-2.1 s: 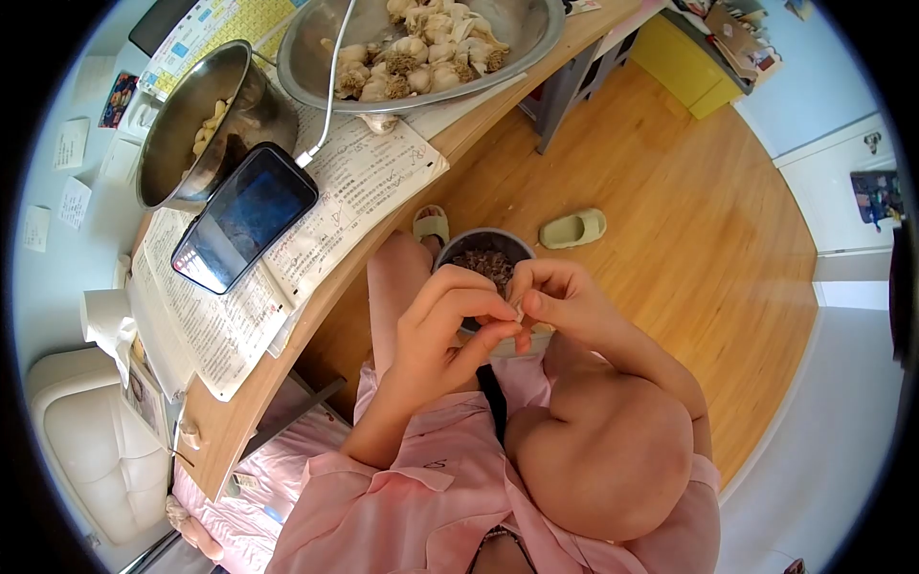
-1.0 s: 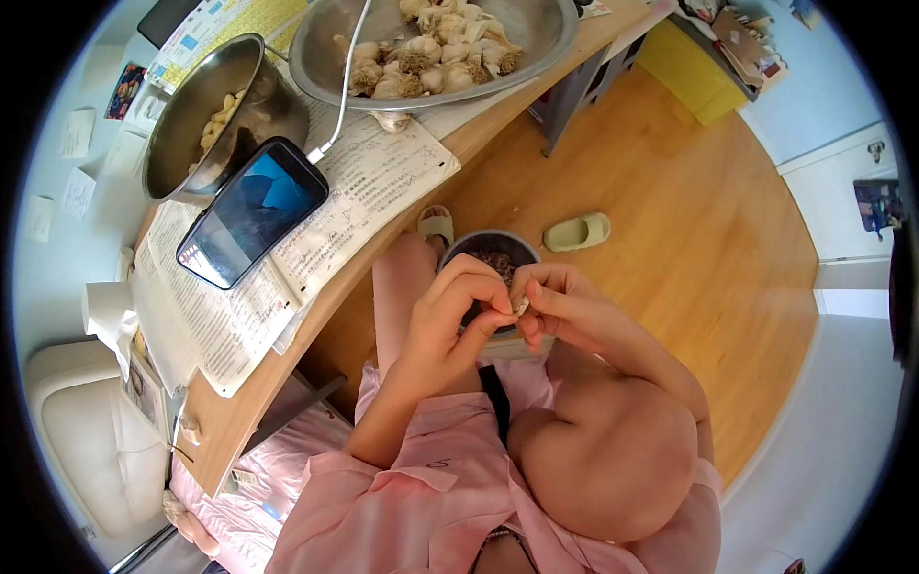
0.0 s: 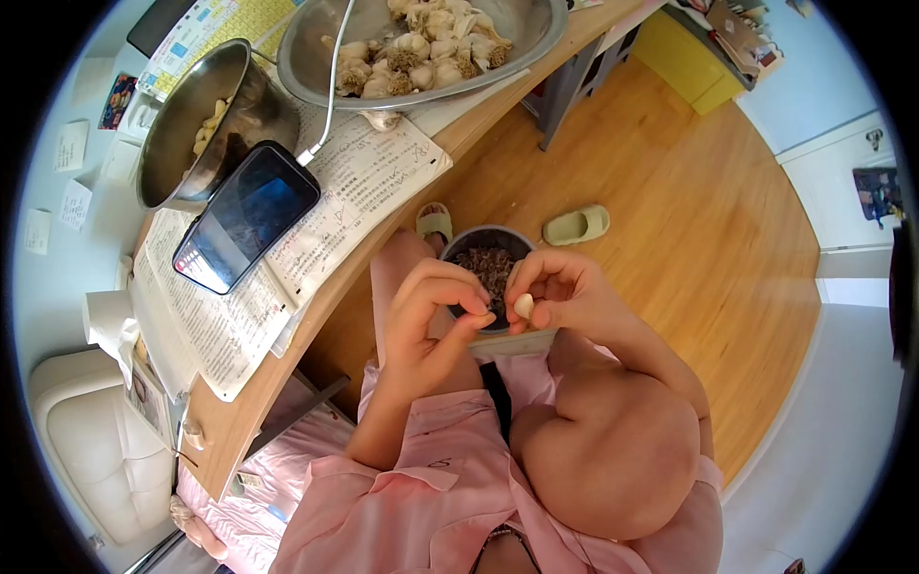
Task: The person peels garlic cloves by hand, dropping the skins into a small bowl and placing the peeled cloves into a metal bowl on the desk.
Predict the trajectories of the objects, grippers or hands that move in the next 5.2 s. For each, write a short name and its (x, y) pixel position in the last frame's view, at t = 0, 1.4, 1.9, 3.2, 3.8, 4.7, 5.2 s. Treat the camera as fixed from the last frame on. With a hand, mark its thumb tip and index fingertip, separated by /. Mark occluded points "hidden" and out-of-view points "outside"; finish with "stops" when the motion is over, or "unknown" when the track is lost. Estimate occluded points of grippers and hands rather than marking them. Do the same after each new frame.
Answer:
garlic clove: (524, 306) (511, 304) (514, 290) (502, 285) (510, 283) (519, 272) (517, 271)
left hand: (485, 313)/(478, 303) (514, 318)/(509, 287) (510, 300)/(511, 279) (499, 296)/(500, 270) (493, 295)/(492, 286) (480, 281)/(480, 266) (499, 274)/(496, 263)
right hand: (529, 317)/(519, 299) (518, 298)/(501, 300) (523, 291)/(506, 278) (515, 283)/(492, 278) (518, 278)/(502, 278) (528, 279)/(523, 261) (525, 286)/(524, 264)

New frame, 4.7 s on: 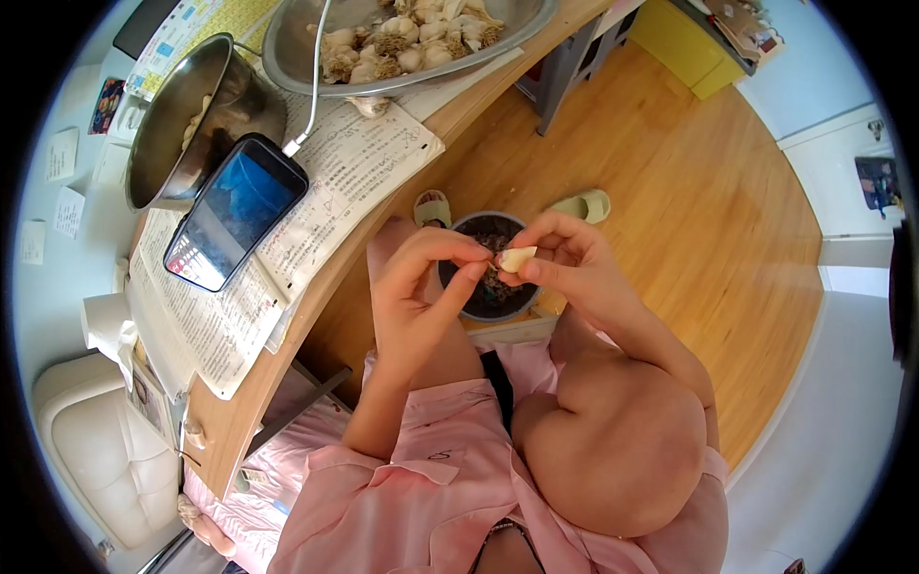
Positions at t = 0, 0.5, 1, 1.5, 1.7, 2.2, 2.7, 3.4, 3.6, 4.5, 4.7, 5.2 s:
garlic clove: (517, 258) (515, 258) (512, 243) (514, 247) (513, 263) (516, 294) (512, 290) (515, 284) (515, 287) (512, 288) (517, 286) (525, 284)
left hand: (476, 269)/(476, 253) (496, 261)/(492, 249) (492, 246)/(498, 237) (500, 265)/(491, 251) (496, 279)/(492, 270) (506, 321)/(501, 301) (500, 313)/(494, 295) (485, 295)/(482, 276) (483, 293)/(488, 274) (490, 295)/(486, 278) (495, 300)/(492, 284) (499, 296)/(496, 280)
right hand: (527, 266)/(521, 247) (523, 273)/(522, 250) (522, 254)/(521, 233) (523, 256)/(516, 232) (523, 263)/(511, 250) (522, 278)/(511, 292) (519, 279)/(506, 291) (524, 301)/(519, 275) (518, 301)/(523, 281) (521, 300)/(522, 282) (523, 304)/(523, 277) (531, 301)/(528, 269)

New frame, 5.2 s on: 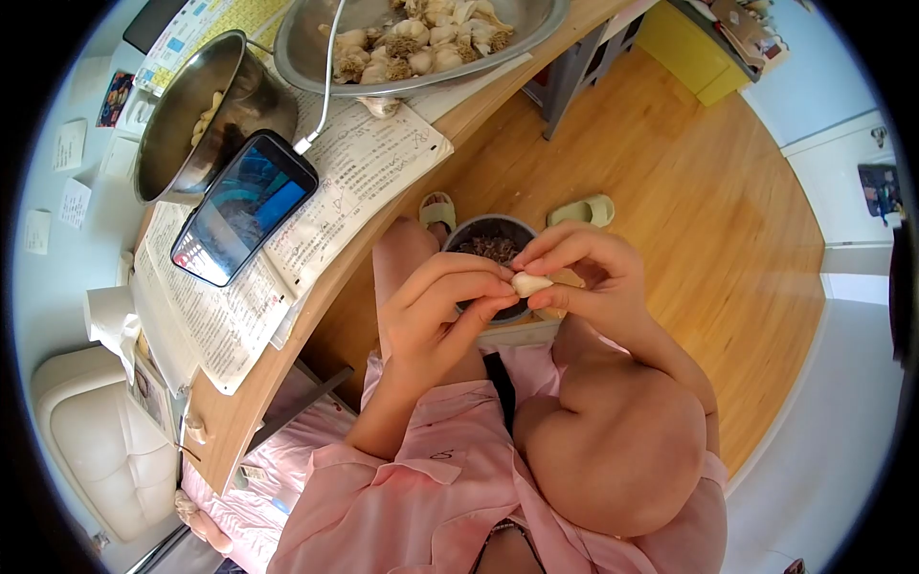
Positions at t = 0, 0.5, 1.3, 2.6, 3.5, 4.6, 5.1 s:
garlic clove: (530, 284) (534, 281) (527, 283) (536, 291) (532, 311) (519, 333) (518, 324)
left hand: (504, 296)/(502, 279) (507, 298)/(505, 283) (495, 281)/(491, 272) (519, 309)/(513, 289) (508, 311)/(503, 296) (497, 305)/(496, 291) (483, 328)/(488, 311)
right hand: (535, 301)/(533, 269) (535, 299)/(537, 268) (533, 297)/(527, 270) (551, 276)/(548, 280) (540, 294)/(524, 296) (529, 338)/(511, 313) (533, 333)/(516, 306)

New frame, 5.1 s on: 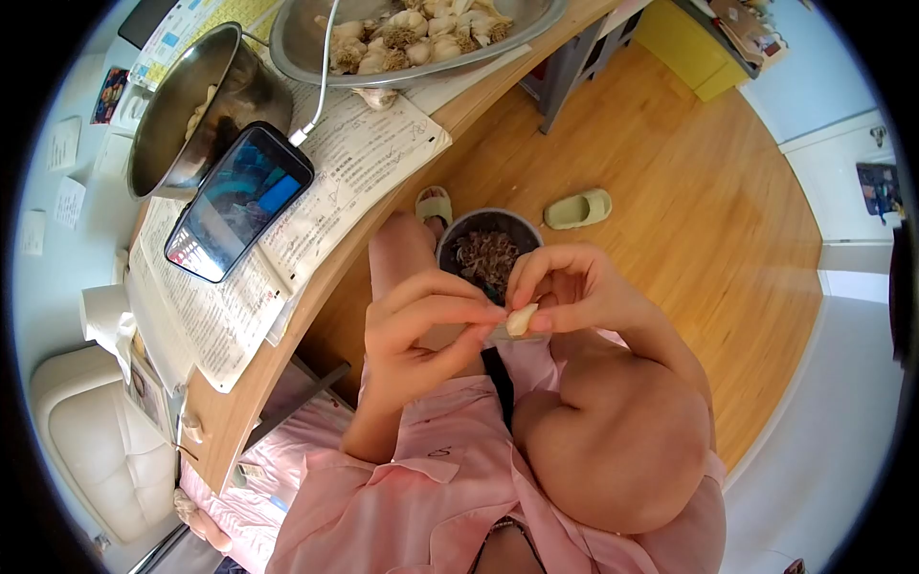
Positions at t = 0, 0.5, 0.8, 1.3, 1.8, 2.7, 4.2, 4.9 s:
garlic clove: (520, 319) (519, 298) (505, 293) (502, 295) (484, 271) (469, 278) (464, 278) (466, 290)
left hand: (483, 322)/(489, 305) (500, 300)/(498, 285) (489, 289)/(487, 280) (492, 279)/(492, 271) (494, 242)/(500, 235) (460, 281)/(463, 246) (468, 291)/(467, 264) (467, 299)/(462, 274)
right hand: (535, 328)/(518, 300) (528, 307)/(527, 281) (523, 308)/(524, 277) (518, 307)/(518, 276) (495, 262)/(478, 257) (473, 298)/(458, 264) (486, 299)/(486, 272) (491, 285)/(481, 270)

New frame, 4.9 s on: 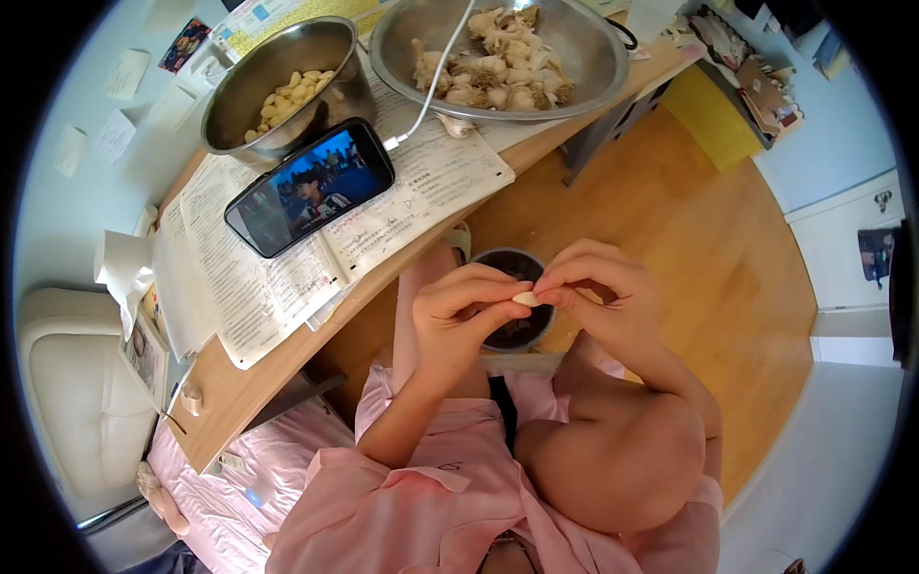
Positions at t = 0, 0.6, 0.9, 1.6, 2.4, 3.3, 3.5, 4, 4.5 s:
garlic clove: (526, 298) (533, 303) (536, 304) (537, 309) (540, 303) (535, 312) (536, 313) (543, 320) (550, 329)
left hand: (521, 308)/(523, 285) (529, 318)/(530, 293) (537, 319)/(528, 292) (529, 319)/(531, 297) (532, 314)/(536, 296) (522, 313)/(533, 301) (523, 315)/(531, 305) (533, 324)/(540, 307) (539, 340)/(545, 316)
right hand: (548, 296)/(543, 283) (557, 313)/(554, 293) (564, 305)/(565, 292) (557, 321)/(562, 297) (562, 306)/(560, 294) (557, 316)/(554, 289) (560, 316)/(557, 296) (557, 311)/(564, 297) (554, 310)/(564, 295)

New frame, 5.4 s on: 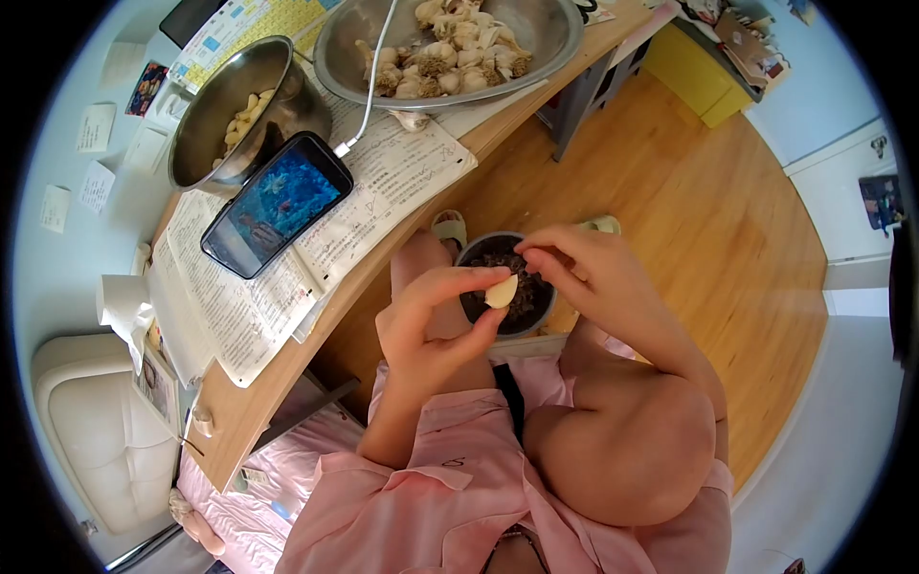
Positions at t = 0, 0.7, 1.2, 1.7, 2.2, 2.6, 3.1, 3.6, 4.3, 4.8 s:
garlic clove: (501, 291) (513, 273) (512, 278) (511, 284) (510, 289) (510, 301) (456, 271) (257, 285) hidden hidden
left hand: (497, 309)/(484, 271) (507, 284)/(494, 266) (504, 281)/(501, 262) (501, 282)/(508, 255) (504, 293)/(491, 277) (503, 313)/(493, 297) (439, 281)/(443, 266) (253, 297)/(237, 285) (418, 167)/(381, 167) (428, 132)/(405, 145)
right hand: (533, 262)/(540, 255) (523, 294)/(539, 273) (528, 289)/(538, 275) (527, 277)/(534, 264) (531, 264)/(538, 251) (532, 262)/(542, 249) (535, 270)/(536, 257) (522, 285)/(518, 278) (526, 308)/(534, 304) (517, 289)/(529, 288)

